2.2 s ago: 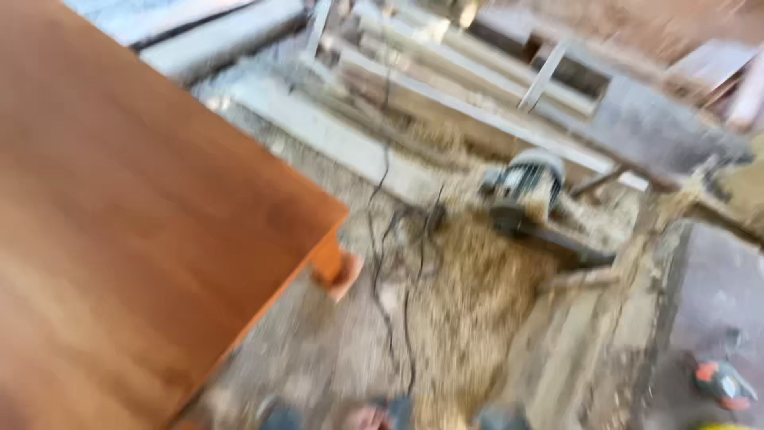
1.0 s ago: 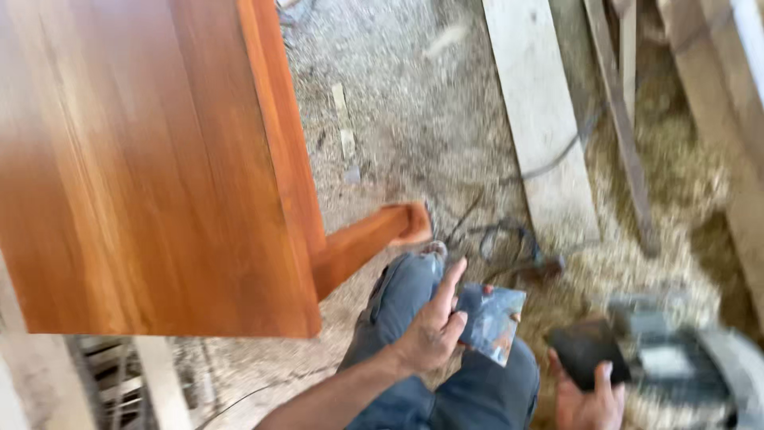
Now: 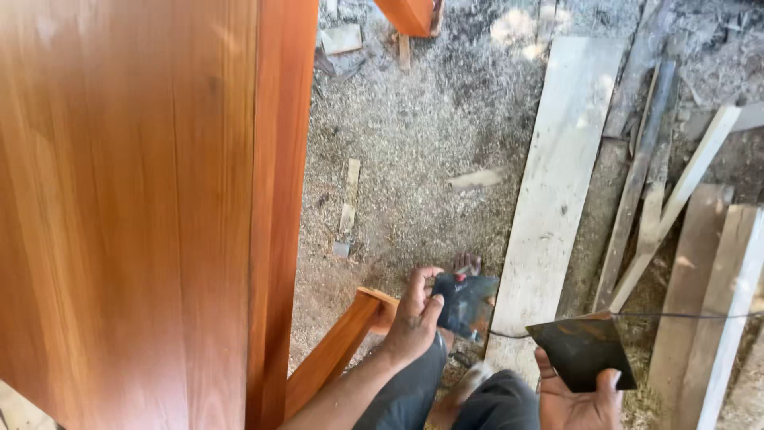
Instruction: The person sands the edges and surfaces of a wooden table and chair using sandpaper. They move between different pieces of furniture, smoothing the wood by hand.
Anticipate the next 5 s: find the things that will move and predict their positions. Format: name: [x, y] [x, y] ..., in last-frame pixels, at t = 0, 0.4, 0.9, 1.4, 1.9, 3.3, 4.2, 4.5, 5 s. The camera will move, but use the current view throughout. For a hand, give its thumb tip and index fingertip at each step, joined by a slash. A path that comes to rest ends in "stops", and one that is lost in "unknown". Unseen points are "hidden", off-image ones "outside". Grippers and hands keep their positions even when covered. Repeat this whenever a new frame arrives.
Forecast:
metal scraper blade with red dot: [464, 305] [491, 257] [611, 181] [545, 15] outside outside [335, 394] outside outside
dark metal scraper blade with putty smears: [583, 352] [631, 271] outside outside outside [191, 19] [233, 334] [210, 362] [129, 304]
left hand: [438, 292]/[442, 271] [466, 252]/[469, 232] [560, 189]/[554, 152] [485, 58]/outside outside [378, 49]/[292, 6] [362, 406]/[305, 386] outside outside
right hand: [616, 365]/[601, 320] [676, 279]/[651, 243] outside outside outside outside [195, 316]/[214, 318] [166, 353]/[192, 352] [95, 276]/[105, 312]

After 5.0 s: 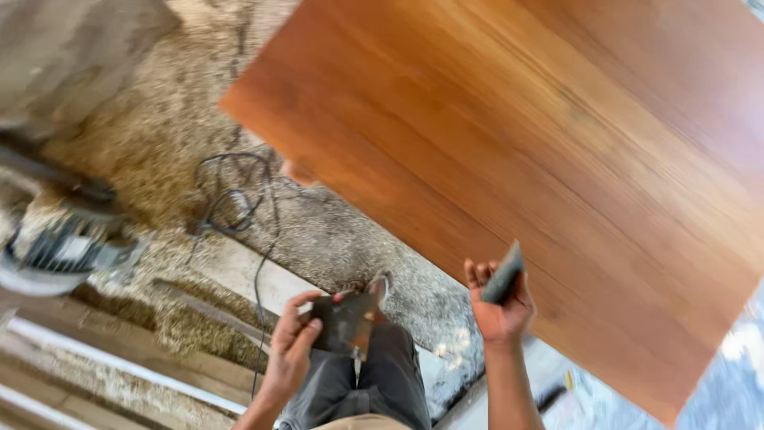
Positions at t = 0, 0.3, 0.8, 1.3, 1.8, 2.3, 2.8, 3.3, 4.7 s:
metal scraper blade with red dot: [344, 322] [367, 292] [506, 345] outside outside outside outside outside outside
dark metal scraper blade with putty smears: [504, 275] [534, 295] outside outside outside outside outside outside outside
left hand: [315, 322]/[318, 296] [342, 293]/[345, 269] [482, 347]/[493, 338] outside outside outside outside outside outside
right hand: [526, 269]/[508, 261] [556, 298]/[538, 287] outside outside outside outside outside outside outside

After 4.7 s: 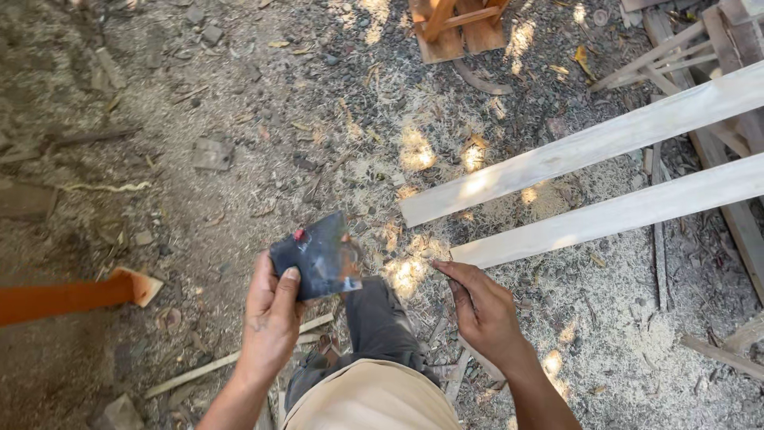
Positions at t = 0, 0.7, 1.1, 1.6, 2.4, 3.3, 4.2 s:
metal scraper blade with red dot: [316, 256] [370, 14] outside outside outside outside outside
dark metal scraper blade with putty smears: [446, 259] [461, 60] outside outside outside outside outside
left hand: [294, 269]/[299, 250] [356, 7]/[361, 4] outside outside outside outside outside
right hand: [453, 285]/[441, 264] [478, 78]/[470, 47] [486, 12]/outside outside outside outside outside

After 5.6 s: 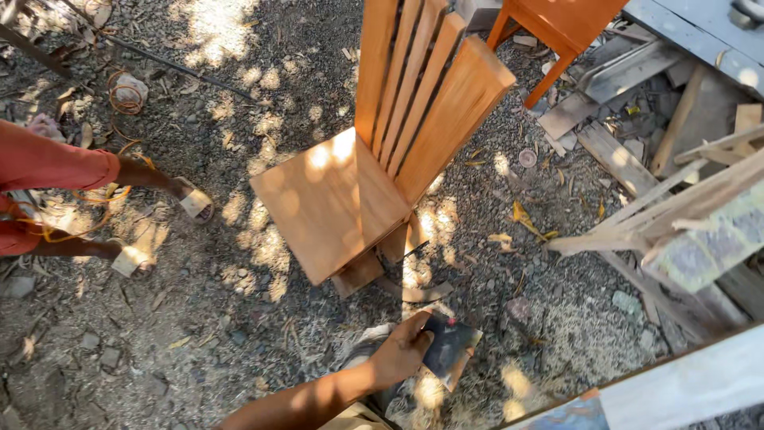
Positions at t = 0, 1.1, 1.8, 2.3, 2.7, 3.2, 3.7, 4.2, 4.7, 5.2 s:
metal scraper blade with red dot: [449, 348] [474, 41] outside outside outside outside outside outside outside outside
dark metal scraper blade with putty smears: [563, 416] outside outside outside outside outside outside outside outside outside
left hand: [431, 332]/[435, 311] [469, 44]/[460, 45] outside outside outside outside outside outside outside outside
right hand: [539, 368]/[538, 348] outside outside outside outside outside outside outside outside outside

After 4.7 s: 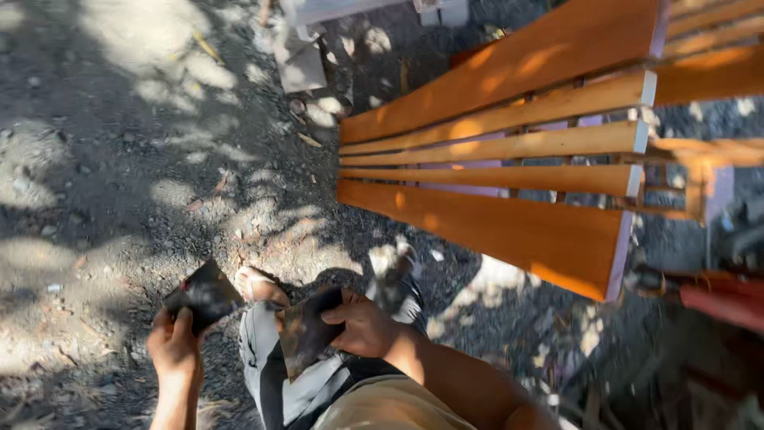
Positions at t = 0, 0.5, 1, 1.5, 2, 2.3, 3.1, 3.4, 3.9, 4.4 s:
metal scraper blade with red dot: [204, 297] [234, 174] [306, 132] [318, 133] [322, 143] [331, 138] [327, 131] [322, 133] [326, 116] [321, 87]
dark metal scraper blade with putty smears: [309, 330] [292, 212] [296, 156] [299, 148] [290, 167] [291, 164] [310, 186] [305, 202] [311, 210] [309, 188]
left hand: [182, 313]/[184, 298] [214, 175]/[225, 165] [297, 120]/[300, 125] [318, 121]/[311, 121] [324, 133]/[321, 137] [329, 126]/[335, 128] [335, 120]/[344, 120] [320, 119]/[327, 120] [321, 101]/[329, 107] [316, 72]/[320, 74]
right hand: [327, 310]/[316, 297] [313, 211]/[296, 195] [319, 157]/[318, 144] [309, 157]/[316, 150] [293, 177]/[302, 172] [295, 174]/[307, 173] [312, 197]/[324, 197] [298, 213]/[314, 218] [301, 215]/[309, 216] [302, 194]/[310, 195]

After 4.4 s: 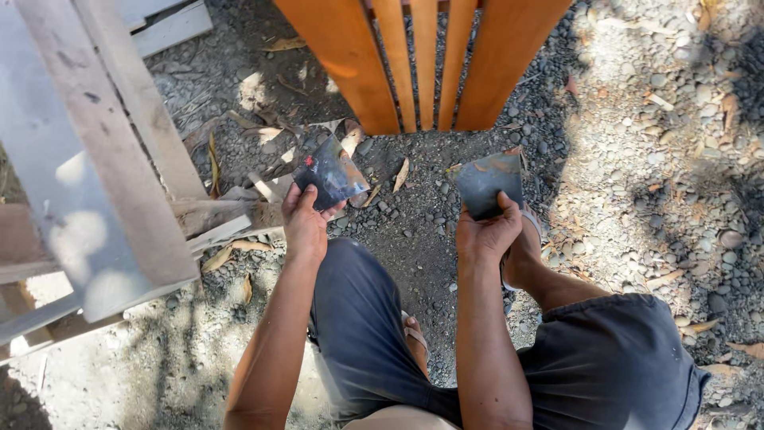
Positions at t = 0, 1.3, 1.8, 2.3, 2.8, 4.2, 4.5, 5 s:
metal scraper blade with red dot: [331, 174] [354, 206] [350, 221] [345, 223] [348, 212] [395, 191] [540, 178] hidden
dark metal scraper blade with putty smears: [491, 184] [728, 270] [682, 218] [669, 226] [669, 219] [689, 239] [728, 207] outside
left hand: [310, 185]/[312, 177] [329, 216]/[335, 203] [331, 229]/[337, 214] [326, 233]/[330, 223] [333, 226]/[340, 217] [376, 196]/[380, 184] [509, 182]/[514, 156] unknown
right hand: [505, 197]/[503, 182] [745, 311]/outside [703, 252]/[711, 215] [689, 262]/[699, 220] [692, 259]/[708, 207] [736, 255]/[726, 214] outside/[763, 144] outside

